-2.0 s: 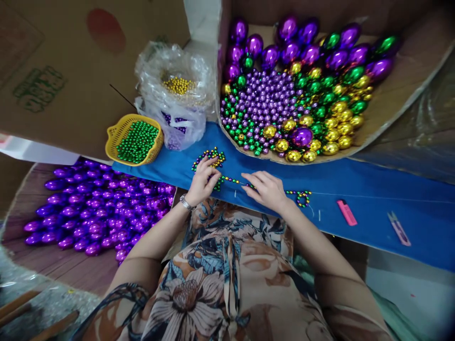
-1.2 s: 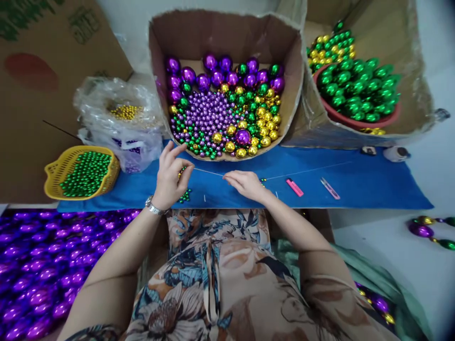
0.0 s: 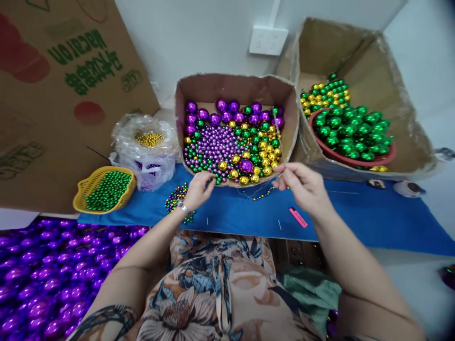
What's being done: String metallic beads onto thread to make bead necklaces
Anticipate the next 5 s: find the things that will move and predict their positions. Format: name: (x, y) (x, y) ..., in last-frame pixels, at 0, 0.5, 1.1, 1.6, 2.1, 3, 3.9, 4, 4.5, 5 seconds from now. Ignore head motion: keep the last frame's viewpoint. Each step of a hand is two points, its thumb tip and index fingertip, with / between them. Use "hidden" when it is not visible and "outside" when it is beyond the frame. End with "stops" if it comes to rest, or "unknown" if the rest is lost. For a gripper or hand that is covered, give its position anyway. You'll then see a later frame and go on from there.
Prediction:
thread strung with small multicolored beads: (267, 193) (282, 188) stops
long beading needle: (279, 142) (267, 187) (244, 186) (242, 191) (239, 195) (232, 185) (251, 181) (253, 183) (254, 187) (248, 187)
medium gold bead: hidden hidden (225, 167) (224, 171) (229, 183) (241, 193) (233, 142) (239, 143) hidden hidden
left hand: (215, 180)/(217, 178) (224, 164)/(226, 156) (222, 164)/(225, 160) (226, 173)/(225, 164) (233, 187)/(230, 177) (218, 164)/(220, 162) (242, 147)/(238, 139) (247, 147)/(245, 138) (262, 155)/(264, 150) (233, 157)/(237, 155)
right hand: (286, 171)/(275, 168) (270, 198)/(263, 194) (256, 202)/(250, 198) (252, 203)/(247, 198) (247, 204)/(241, 200) (248, 202)/(244, 200) (259, 196)/(254, 192) (262, 199)/(257, 194) (264, 206)/(259, 199) (259, 202)/(253, 195)

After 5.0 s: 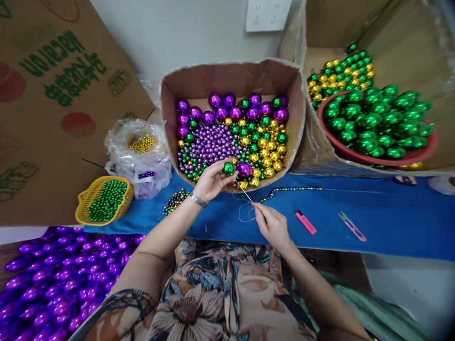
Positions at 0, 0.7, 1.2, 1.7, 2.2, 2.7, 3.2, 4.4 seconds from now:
long beading needle: (246, 194) (239, 199) (233, 191) (230, 190) (230, 192) (237, 190) (246, 190) (239, 208)
medium green bead: (229, 169) (228, 187) (242, 201) (238, 200) (239, 201) (247, 203) (253, 202) (237, 205)
small light purple bead: hidden hidden hidden (216, 176) (221, 181) (242, 196) (249, 196) (228, 198)
left hand: (226, 164)/(232, 160) (228, 188)/(230, 179) (206, 177)/(211, 176) (214, 173)/(218, 170) (221, 181)/(222, 178) (230, 180)/(234, 180) (243, 170)/(247, 168) (235, 202)/(235, 193)
right hand: (258, 212)/(251, 204) (249, 214)/(244, 208) (249, 213)/(246, 208) (246, 213)/(242, 208) (247, 213)/(243, 207) (252, 214)/(248, 211) (257, 215)/(253, 211) (243, 213)/(240, 211)

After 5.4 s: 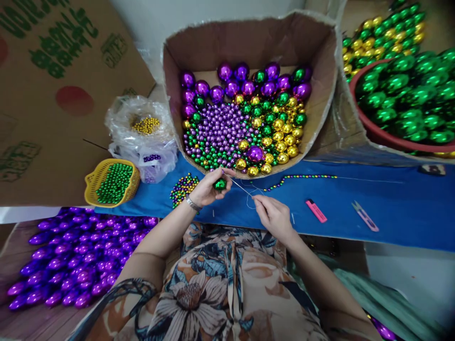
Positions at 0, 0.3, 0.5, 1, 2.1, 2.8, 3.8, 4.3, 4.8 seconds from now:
long beading needle: (242, 189) (242, 190) (240, 191) (243, 192) (241, 188) (242, 191) (232, 180) (242, 194) (244, 186)
medium green bead: (220, 184) (221, 184) (216, 180) (218, 183) (228, 177) (233, 183) (239, 187) (238, 190) (245, 197)
small light purple bead: (228, 178) (224, 176) (221, 177) (226, 181) (249, 196) (246, 196) (247, 195) (245, 197) hidden
small gold bead: hidden hidden hidden hidden hidden hidden (223, 169) (232, 183) (240, 192)
left hand: (223, 168)/(234, 174) (223, 174)/(233, 176) (226, 182)/(233, 178) (234, 187)/(236, 177) (223, 173)/(231, 166) (238, 188)/(234, 174) (223, 167)/(223, 164) (231, 182)/(229, 177) (238, 168)/(243, 171)
right hand: (257, 203)/(252, 199) (257, 205)/(251, 200) (258, 206)/(253, 202) (259, 205)/(254, 199) (254, 203)/(250, 201) (252, 203)/(247, 200) (252, 202)/(248, 199) (249, 203)/(248, 199) (250, 196)/(244, 192)

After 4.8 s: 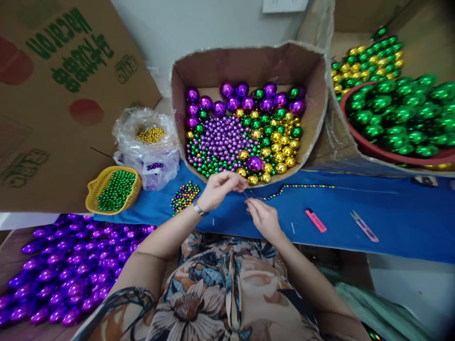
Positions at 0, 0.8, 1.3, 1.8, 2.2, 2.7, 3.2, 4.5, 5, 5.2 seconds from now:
long beading needle: (245, 194) (247, 187) (244, 193) (245, 198) (246, 201) (245, 202) (246, 202) (233, 187) (232, 188) (248, 204)
medium green bead: (245, 206) (259, 221) hidden hidden hidden hidden hidden hidden hidden hidden
small gold bead: (241, 200) (254, 215) stops
large purple bead: (255, 164) (226, 167) (227, 178) (233, 186) (234, 191) (232, 192) (233, 192) (243, 196) (243, 198) (241, 200)
small green bead: hidden hidden hidden hidden hidden hidden hidden (225, 177) (225, 181) (232, 193)
left hand: (239, 176)/(244, 179) (227, 167)/(226, 153) (234, 187)/(230, 164) (240, 197)/(231, 173) (241, 203)/(230, 176) (240, 204)/(230, 178) (240, 205)/(230, 178) (223, 176)/(225, 172) (224, 180)/(229, 177) (231, 191)/(232, 185)
right hand: (250, 205)/(244, 200) (260, 206)/(254, 201) (256, 206)/(251, 201) (254, 209)/(248, 204) (253, 210)/(248, 207) (253, 212)/(246, 209) (254, 211)/(248, 210) (253, 209)/(249, 207) stops

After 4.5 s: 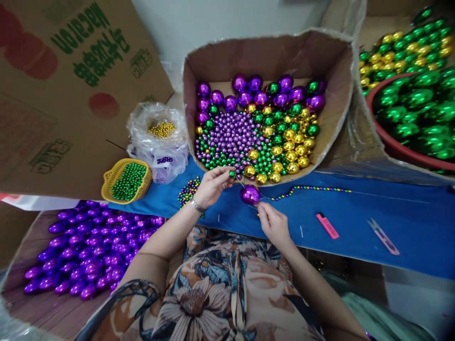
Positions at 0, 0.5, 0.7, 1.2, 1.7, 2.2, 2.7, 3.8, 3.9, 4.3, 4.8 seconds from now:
long beading needle: (240, 185) (239, 186) (255, 203) (249, 193) (258, 188) (247, 191) (252, 198) (249, 187) stops
large purple bead: (250, 195) (250, 196) (247, 198) (253, 202) (256, 203) stops
small green bead: (232, 174) (232, 178) (239, 190) hidden hidden hidden hidden hidden hidden hidden hidden
medium gold bead: (250, 171) (250, 171) (250, 171) (250, 171) (248, 167) (235, 171) (244, 189) (255, 196) stops
small light purple bead: hidden hidden hidden hidden hidden hidden hidden hidden hidden (237, 173) (245, 180)
left hand: (230, 173)/(233, 169) (232, 177)/(236, 175) (238, 189)/(239, 183) (245, 186)/(247, 184) (250, 172)/(250, 162) (239, 174)/(232, 166) (249, 196)/(241, 178) (221, 158)/(222, 157) (227, 158)/(228, 157) (236, 169)/(237, 169) (247, 182)/(244, 178)
right hand: (260, 209)/(255, 206) (260, 210)/(255, 206) (257, 210)/(254, 206) (256, 203)/(251, 195) (264, 205)/(258, 200) (258, 207)/(253, 202) stops

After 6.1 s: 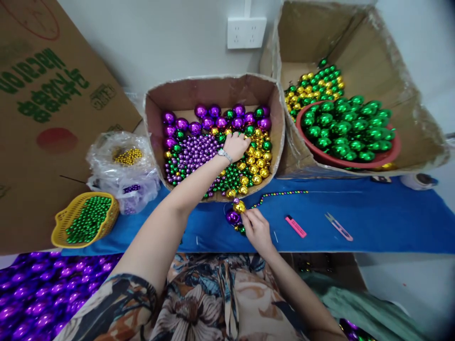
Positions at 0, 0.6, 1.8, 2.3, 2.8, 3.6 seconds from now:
long beading needle: (234, 195) (225, 194) (218, 202) (228, 218) (231, 217) (227, 218)
medium gold bead: (240, 207) (234, 208) (227, 211) (225, 214) (228, 212) (224, 214)
small light purple bead: (236, 201) (230, 201) (221, 205) (220, 207) (223, 206) (218, 207)
medium green bead: hidden (214, 176) (208, 196) (209, 200) (217, 197) (211, 200)
left hand: (243, 147)/(247, 144) (212, 174)/(213, 169) (211, 199)/(212, 187) (213, 204)/(213, 191) (177, 174)/(181, 176) (192, 186)/(196, 181)
right hand: (244, 216)/(239, 216) (238, 218)/(234, 216) (233, 221)/(230, 216) (232, 222)/(230, 211) (234, 223)/(234, 210) (231, 224)/(229, 211)

